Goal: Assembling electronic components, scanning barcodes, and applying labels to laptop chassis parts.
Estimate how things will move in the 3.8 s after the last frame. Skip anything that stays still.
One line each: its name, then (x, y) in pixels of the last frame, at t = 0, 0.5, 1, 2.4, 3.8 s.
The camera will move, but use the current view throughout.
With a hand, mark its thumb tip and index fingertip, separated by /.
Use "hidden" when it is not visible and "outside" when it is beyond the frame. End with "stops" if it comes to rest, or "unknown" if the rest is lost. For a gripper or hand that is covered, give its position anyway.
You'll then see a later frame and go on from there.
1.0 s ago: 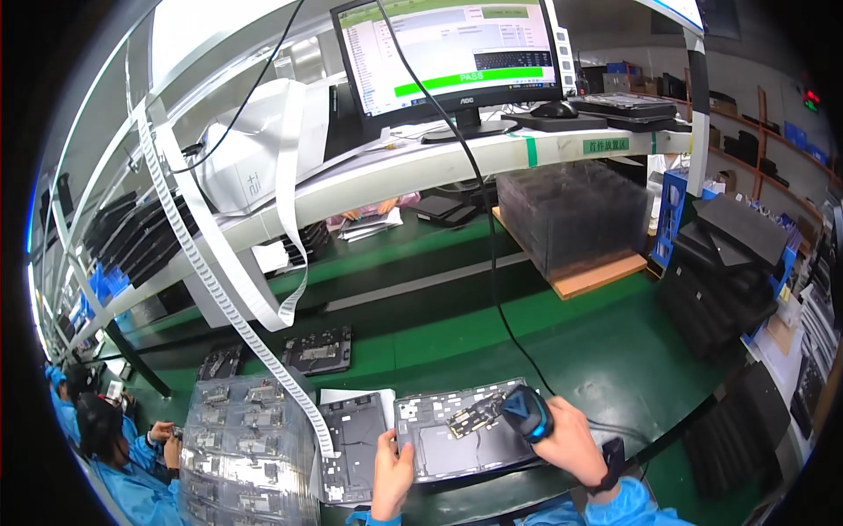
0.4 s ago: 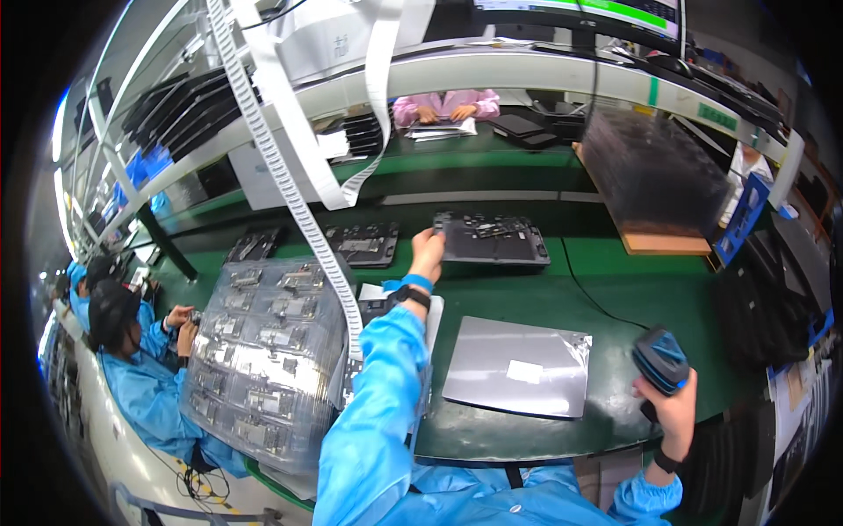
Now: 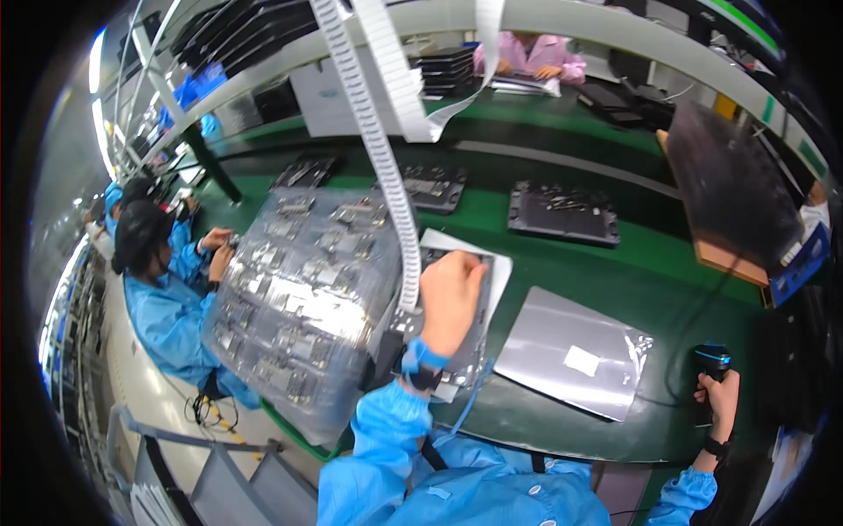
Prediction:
white barcode label strip: (377, 145) (376, 166) (444, 203) (425, 220) (367, 159)
left hand: (481, 263)/(473, 266) (414, 314)/(411, 312) (445, 395)/(437, 387) (481, 404)/(470, 397) (510, 347)/(499, 324)
right hand: (704, 375)/(707, 379) (637, 380)/(636, 381) (460, 380)/(453, 369) (505, 408)/(504, 398) (612, 391)/(638, 382)

